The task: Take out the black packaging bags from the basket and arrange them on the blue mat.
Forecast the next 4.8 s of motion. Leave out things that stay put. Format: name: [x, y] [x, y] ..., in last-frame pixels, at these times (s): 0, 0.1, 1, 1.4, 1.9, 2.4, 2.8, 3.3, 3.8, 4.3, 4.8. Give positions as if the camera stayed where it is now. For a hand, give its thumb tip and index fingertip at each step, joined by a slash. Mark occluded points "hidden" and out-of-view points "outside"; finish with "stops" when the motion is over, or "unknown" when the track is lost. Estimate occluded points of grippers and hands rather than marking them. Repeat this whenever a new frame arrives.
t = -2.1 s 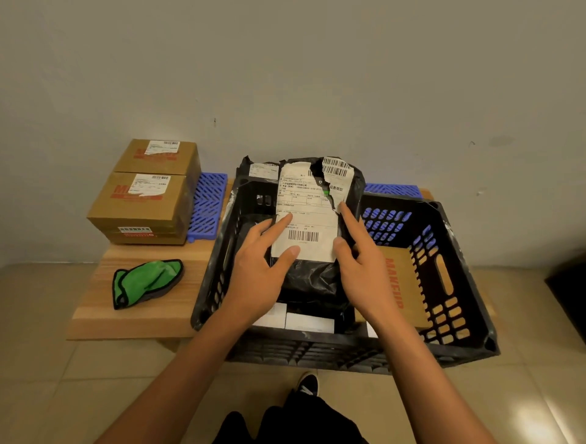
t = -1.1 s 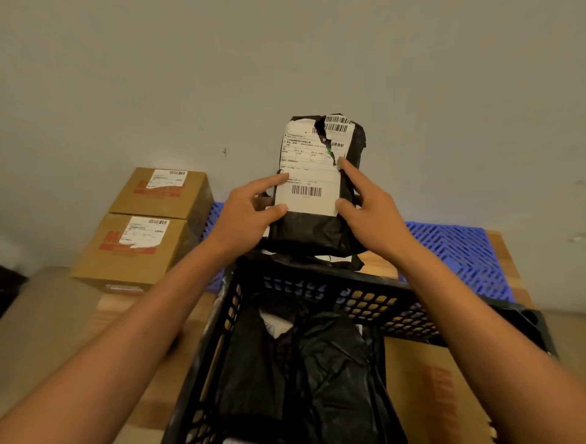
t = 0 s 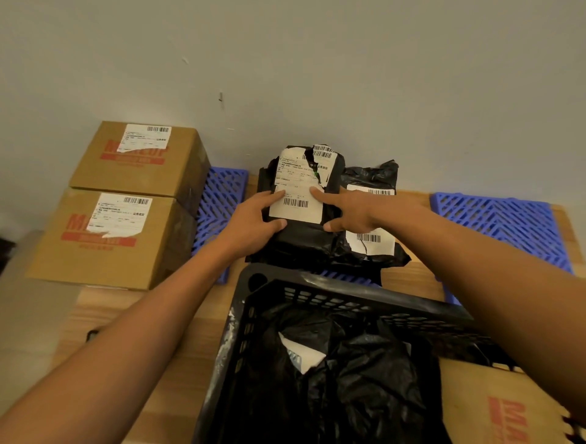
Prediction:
black mailer bag with white label: [377, 394] [377, 394] [377, 394] [377, 394] [365, 377] [379, 382] [405, 376] [451, 426] [440, 404] [447, 443] outside
left hand: [282, 222]/[280, 190] [283, 221]/[281, 190] [406, 339]/[414, 288] outside/[408, 428] outside outside outside/[357, 436] outside outside outside outside
right hand: [325, 225]/[314, 184] [324, 225]/[313, 184] [480, 359]/[463, 299] outside/[440, 378] outside/[401, 423] outside/[430, 410] outside outside outside outside outside

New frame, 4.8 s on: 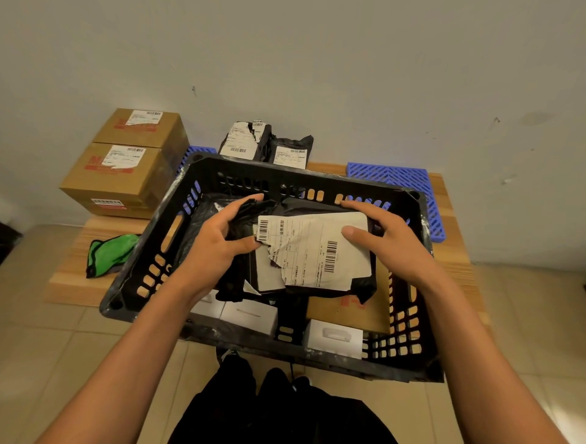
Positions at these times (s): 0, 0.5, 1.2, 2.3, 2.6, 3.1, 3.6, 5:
black mailer bag with white label: [307, 251] [318, 199] [300, 193] [296, 95] [292, 134] [287, 157] [287, 156] [289, 145]
black mailer bag with wraparound label: [201, 229] [201, 229] [201, 229] [201, 229] [201, 229] [201, 229] [201, 229] [221, 235]
left hand: [261, 240]/[262, 198] [233, 204]/[219, 178] [286, 234]/[278, 196] [274, 110]/[281, 94] [276, 140]/[283, 131] [271, 164]/[278, 157] [270, 154]/[273, 147] [219, 238]/[209, 219]
right hand: [345, 229]/[342, 201] [365, 211]/[368, 200] [328, 223]/[341, 182] [310, 113]/[309, 93] [303, 146]/[300, 129] [296, 172]/[289, 156] [294, 166]/[294, 156] [226, 236]/[237, 220]

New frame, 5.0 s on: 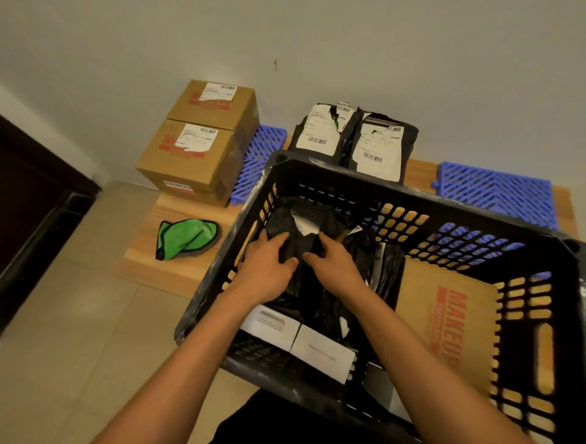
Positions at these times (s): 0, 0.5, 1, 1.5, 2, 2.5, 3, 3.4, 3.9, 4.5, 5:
black mailer bag with wraparound label: [299, 252] [299, 248] [324, 250] [399, 299] [446, 328] [477, 327] [436, 307] [404, 276] [371, 206] [360, 160] [350, 94]
left hand: [297, 257]/[286, 229] [289, 261]/[289, 232] [304, 257]/[300, 224] [380, 310]/[360, 263] [469, 388]/[414, 307] [433, 354]/[427, 316] [406, 340]/[384, 288] [378, 302]/[359, 253] [340, 239]/[335, 185] [330, 186]/[331, 139] [324, 118]/[323, 78]
right hand: [303, 252]/[314, 231] [301, 248]/[314, 218] [343, 250]/[356, 220] [423, 300]/[449, 261] [465, 355]/[466, 296] [527, 356]/[475, 317] [493, 317]/[477, 287] [443, 294]/[464, 247] [404, 232]/[438, 186] [382, 187]/[392, 148] [372, 116]/[379, 81]

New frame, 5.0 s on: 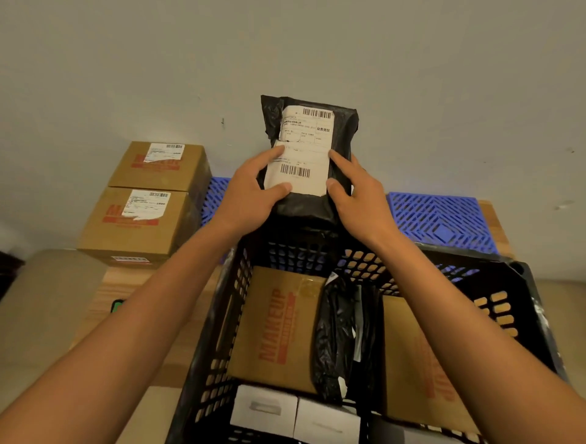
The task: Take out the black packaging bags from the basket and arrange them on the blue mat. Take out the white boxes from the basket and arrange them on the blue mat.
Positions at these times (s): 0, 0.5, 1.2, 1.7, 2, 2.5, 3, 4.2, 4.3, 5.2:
black mailer bag with wraparound label: [307, 160] [295, 163] [294, 179] stops
plain white box: [327, 424] [327, 424] [327, 424] [327, 424] [327, 424] [327, 424] [327, 424] [374, 386] [376, 375] [353, 321]
left hand: [286, 185]/[279, 147] [279, 176]/[278, 151] [281, 194]/[283, 173] [281, 182]/[278, 166] [300, 186]/[302, 167] [334, 306]/[335, 283] [298, 384]/[302, 373] [353, 360]/[339, 328] [361, 369]/[346, 326] [326, 333]/[304, 295]
right hand: [331, 179]/[331, 147] [313, 172]/[311, 149] [304, 195]/[304, 176] [316, 187]/[315, 170] [344, 202]/[340, 185] [365, 316]/[354, 294] [340, 434]/[317, 381] [400, 350]/[381, 318] [412, 334]/[394, 310] [376, 327]/[366, 304]

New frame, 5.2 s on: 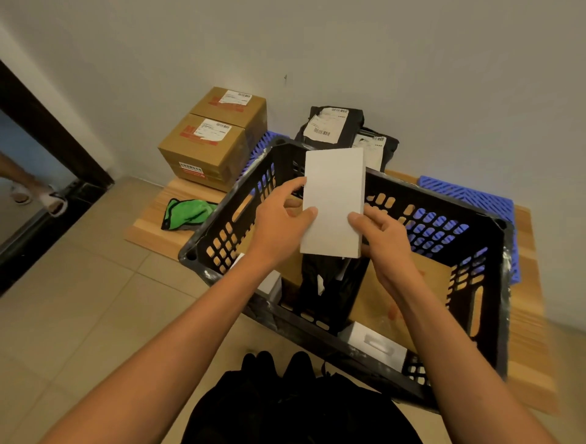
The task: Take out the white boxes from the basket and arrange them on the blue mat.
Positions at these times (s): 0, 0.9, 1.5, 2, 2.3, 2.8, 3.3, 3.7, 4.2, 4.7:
plain white box: [333, 202] [317, 183] [321, 187] [319, 184] [314, 181] [297, 181] [315, 193] [410, 230] outside outside
left hand: [311, 205]/[303, 177] [301, 194]/[298, 166] [304, 194]/[291, 159] [289, 191]/[290, 168] [301, 194]/[306, 172] [285, 210]/[270, 166] [286, 214]/[294, 176] [370, 248]/[381, 202] outside outside
right hand: [350, 214]/[350, 204] [326, 201]/[320, 192] [333, 201]/[349, 182] [333, 199]/[355, 181] [332, 197]/[338, 178] [310, 212]/[318, 189] [317, 230]/[345, 206] [403, 270]/[443, 242] outside outside

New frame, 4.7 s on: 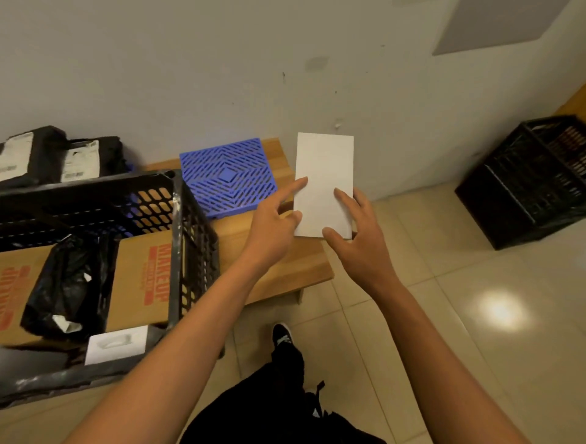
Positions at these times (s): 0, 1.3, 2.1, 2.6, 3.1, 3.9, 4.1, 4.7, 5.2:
plain white box: [324, 185] [230, 153] [194, 183] [198, 183] [198, 183] [198, 183] [198, 183] hidden hidden
left hand: [297, 211]/[305, 177] [220, 170]/[211, 164] [210, 200]/[195, 205] [213, 192]/[200, 196] [216, 178]/[207, 180] [149, 338]/[143, 321] [87, 383]/[79, 362] outside [4, 314]/[20, 294]
right hand: [326, 225]/[340, 190] [247, 158]/[237, 141] [210, 188]/[203, 173] [219, 187]/[207, 178] [221, 159]/[210, 157] [171, 281]/[149, 281] [139, 318]/[110, 318] [67, 334]/[41, 327] [87, 334]/[84, 312]

